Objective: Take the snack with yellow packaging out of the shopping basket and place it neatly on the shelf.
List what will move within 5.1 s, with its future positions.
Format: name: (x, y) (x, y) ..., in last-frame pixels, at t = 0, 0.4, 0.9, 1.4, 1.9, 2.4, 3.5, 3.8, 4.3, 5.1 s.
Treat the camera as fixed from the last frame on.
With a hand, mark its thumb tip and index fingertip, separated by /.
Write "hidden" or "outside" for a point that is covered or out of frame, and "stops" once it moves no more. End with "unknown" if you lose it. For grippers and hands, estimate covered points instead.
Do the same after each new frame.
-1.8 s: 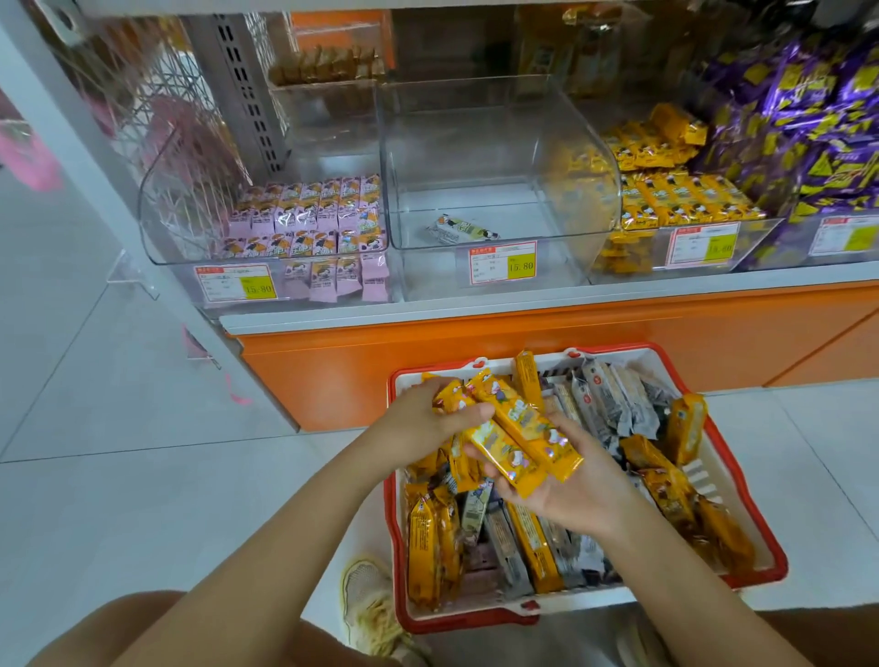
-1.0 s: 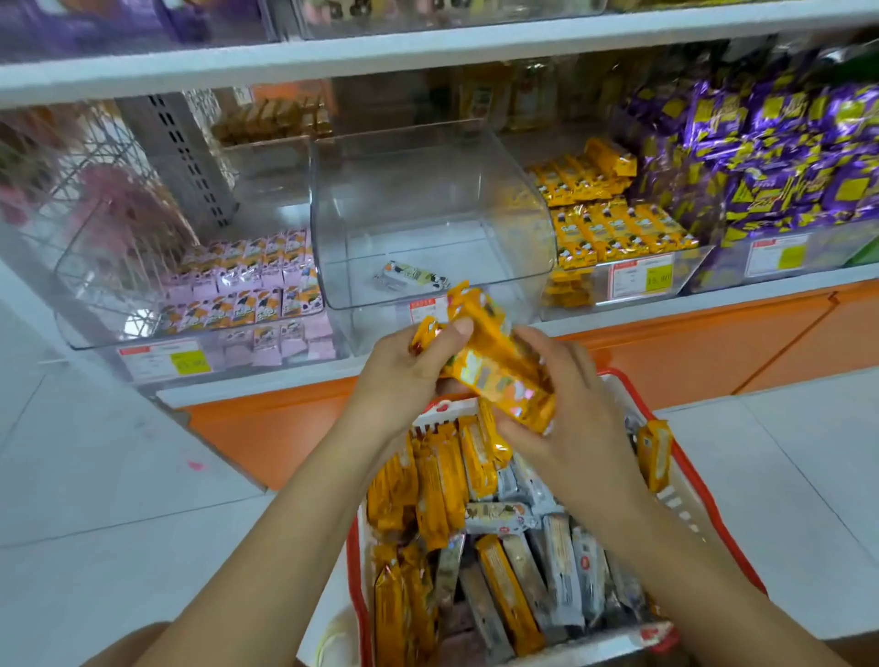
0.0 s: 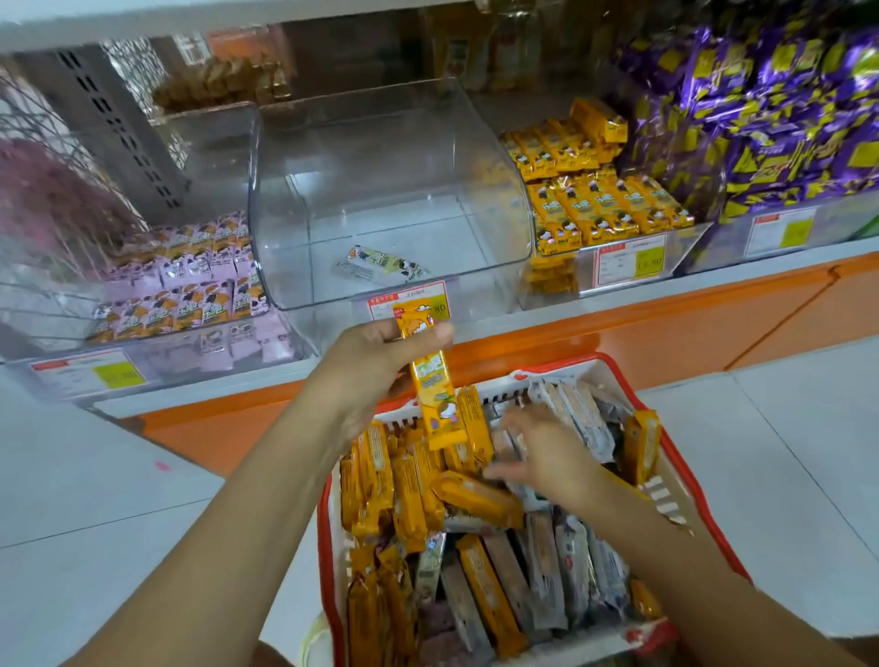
yellow snack pack: (431, 378) (404, 438) (442, 434) (434, 394) (434, 288) (567, 117) stops
yellow snack pack: (478, 498) (461, 515) (483, 436) (477, 397) (462, 260) (598, 110) (601, 118) stops
pair of yellow snack packs: hidden hidden hidden hidden hidden (413, 461) (413, 461) (410, 478) (409, 471) (430, 429)
left hand: (456, 328)/(453, 336) (442, 420)/(445, 419) (470, 413)/(484, 392) (474, 371)/(481, 354) (434, 255)/(452, 249) (406, 264)/(410, 243) (394, 356)/(384, 393) (350, 510)/(350, 529) (341, 552)/(313, 573) (400, 408)/(439, 405)
right hand: (481, 469)/(497, 425) (477, 535)/(470, 491) (470, 411)/(472, 369) (434, 307)/(463, 315) (436, 333)/(476, 257) (571, 140)/(608, 113) (523, 296)/(544, 323) (398, 509)/(437, 437) (382, 511)/(445, 443) (460, 432)/(465, 380)

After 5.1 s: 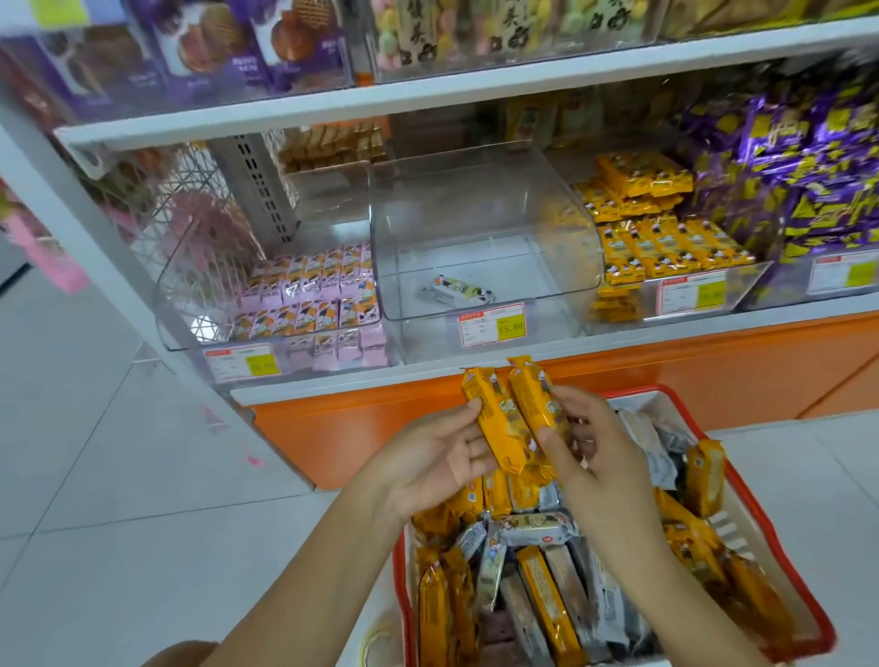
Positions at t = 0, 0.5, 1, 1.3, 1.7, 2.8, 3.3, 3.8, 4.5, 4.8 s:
pair of yellow snack packs: (516, 417) (551, 364) (645, 168) (591, 170) (587, 181) (601, 183) stops
pair of yellow snack packs: (445, 469) (445, 469) (445, 469) (445, 469) (445, 469) (434, 466) (435, 472) (483, 484) (532, 447) (547, 425)
left hand: (487, 403)/(517, 406) (530, 371)/(546, 350) (485, 314)/(498, 304) (490, 312)/(502, 299) (487, 315)/(500, 297) (386, 547)/(383, 565) (386, 554)/(381, 578) (460, 440)/(461, 455) (517, 408)/(515, 405) (547, 387)/(541, 387)
right hand: (539, 426)/(544, 382) (530, 408)/(569, 359) (638, 187)/(666, 166) (571, 169)/(593, 155) (576, 177)/(603, 168) (413, 493)/(442, 434) (437, 503)/(439, 443) (500, 492)/(480, 460) (556, 427)/(529, 436) (568, 406)/(551, 395)

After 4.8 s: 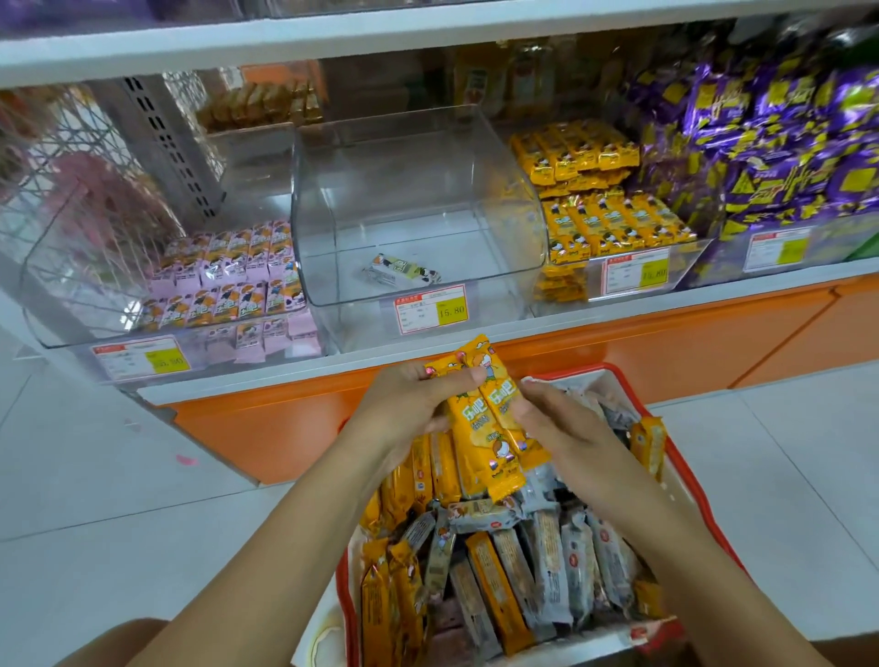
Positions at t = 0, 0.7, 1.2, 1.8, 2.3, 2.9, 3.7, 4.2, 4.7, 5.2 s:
pair of yellow snack packs: (488, 417) (647, 182) (641, 195) (672, 207) stops
pair of yellow snack packs: hidden (424, 466) (424, 466) (424, 466) (407, 454) (469, 462) (501, 411) (523, 337) (596, 196) (606, 204)
left hand: (488, 376)/(484, 374) (451, 301)/(450, 274) (456, 310)/(453, 268) (376, 435)/(354, 469) (345, 522)/(332, 535) (443, 438)/(447, 424) (503, 372)/(485, 375) (526, 296)/(523, 323) (444, 302)/(436, 268) (418, 318)/(419, 280)
right hand: (508, 397)/(493, 384) (635, 204)/(671, 159) (646, 210)/(658, 174) (444, 430)/(453, 410) (385, 475)/(417, 431) (475, 456)/(428, 465) (527, 402)/(504, 377) (530, 367)/(554, 281) (594, 206)/(604, 162) (605, 223)/(617, 197)

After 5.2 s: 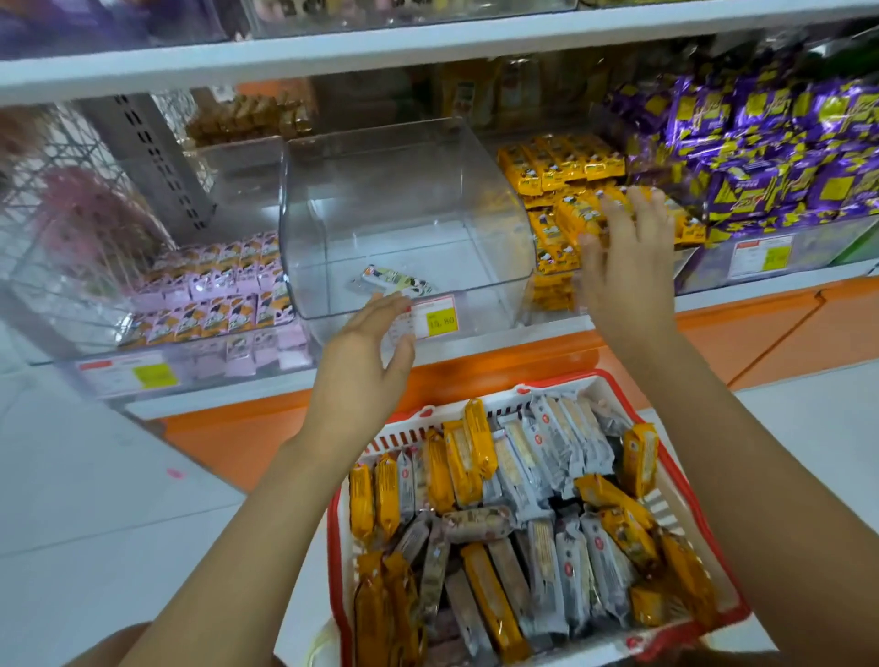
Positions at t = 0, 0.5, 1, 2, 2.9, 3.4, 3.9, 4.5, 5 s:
pair of yellow snack packs: (593, 213) (611, 219) stops
pair of yellow snack packs: (374, 498) (375, 499) (374, 495) (375, 496) (459, 455) (491, 399) (568, 243) (557, 214) (561, 211)
left hand: (407, 329)/(407, 292) (324, 529)/(323, 535) (320, 551)/(312, 569) (324, 553)/(311, 567) (412, 406)/(430, 397) (488, 367)/(508, 364) (512, 290)/(494, 260) (455, 322)/(427, 260) (461, 337)/(432, 267)
right hand: (591, 233)/(602, 207) (357, 509)/(380, 466) (369, 521)/(377, 441) (346, 488)/(389, 472) (489, 414)/(450, 439) (515, 390)/(516, 352) (557, 285)/(597, 199) (547, 225)/(548, 208) (539, 237)/(548, 205)

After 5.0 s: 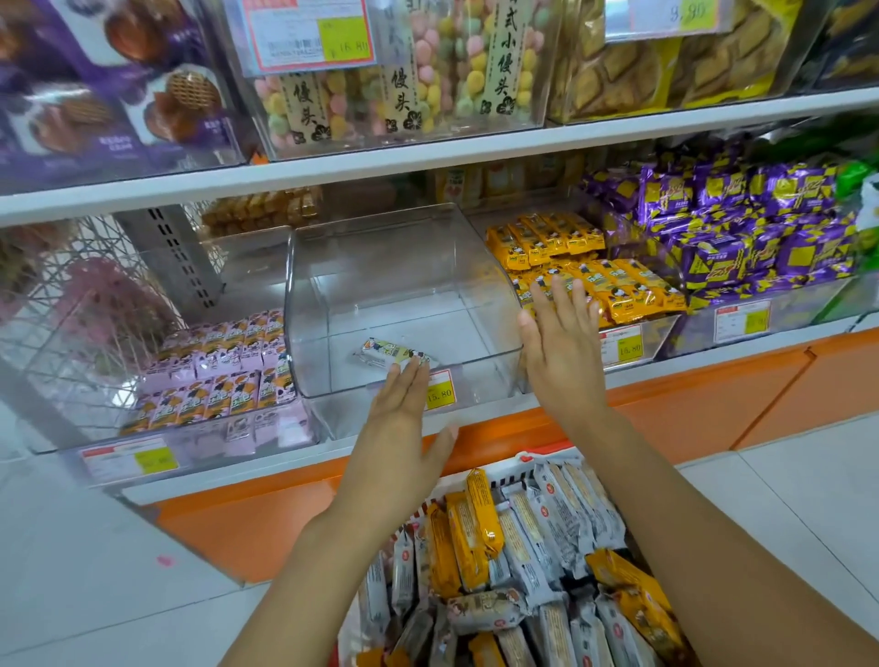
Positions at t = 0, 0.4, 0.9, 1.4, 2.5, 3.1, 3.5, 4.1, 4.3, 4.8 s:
pair of yellow snack packs: (547, 286) (547, 305) stops
yellow snack pack: outside outside outside outside (410, 558) (462, 464) (501, 441) (468, 408) (463, 389) (445, 369)
yellow snack pack: hidden hidden hidden hidden (446, 601) (518, 476) (541, 438) (559, 408) (548, 348) (468, 345)
left hand: (457, 411)/(427, 343) (383, 516)/(384, 525) (323, 619)/(324, 647) (318, 626)/(318, 647) (420, 585)/(419, 571) (477, 457)/(499, 473) (519, 433)/(527, 431) (495, 417)/(510, 405) (486, 381)/(505, 367) (471, 368)/(497, 357)
right hand: (527, 312)/(534, 281) (524, 388)/(520, 400) outside/(401, 630) outside (436, 567)/(430, 524) (523, 440)/(501, 392) (552, 397)/(539, 357) (566, 398)/(565, 364) (575, 352)/(576, 346) (462, 410)/(482, 329)

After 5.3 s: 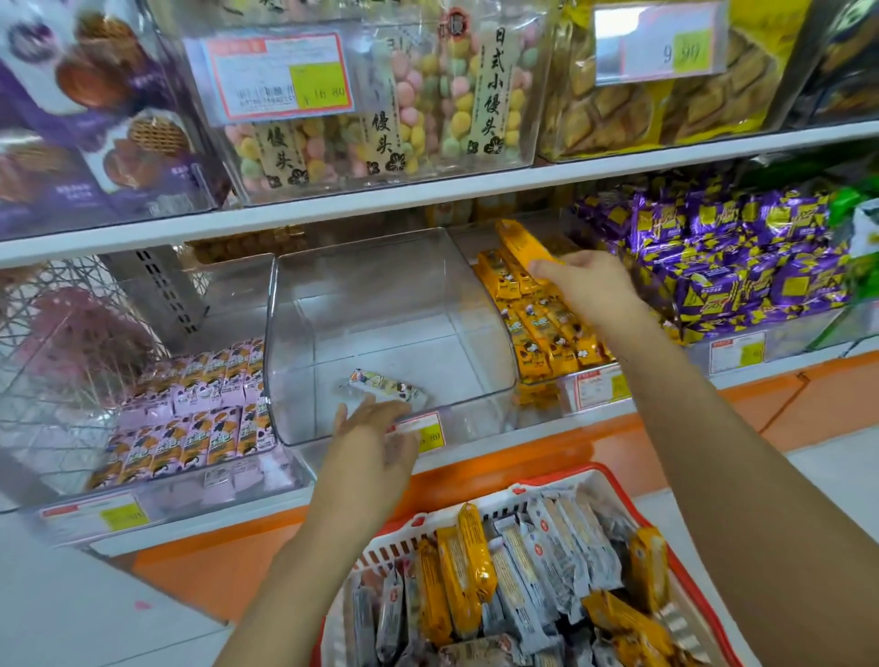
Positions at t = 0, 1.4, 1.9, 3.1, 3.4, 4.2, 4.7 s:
yellow snack pack: (525, 252) (477, 262) stops
yellow snack pack: (541, 253) (496, 262) hidden hidden hidden hidden hidden
pair of yellow snack packs: (446, 587) (446, 587) (446, 587) (436, 563) (433, 571) (420, 615) (449, 635)
left hand: (410, 423)/(409, 393) (426, 433)/(424, 392) (399, 434)/(407, 416) outside outside (366, 620)/(343, 586) (440, 598)/(445, 569)
right hand: (528, 262)/(554, 268) (491, 301)/(480, 260) (498, 286)/(503, 270) (425, 615)/(433, 539) outside/(432, 581) (412, 632)/(413, 585) (465, 615)/(412, 623)

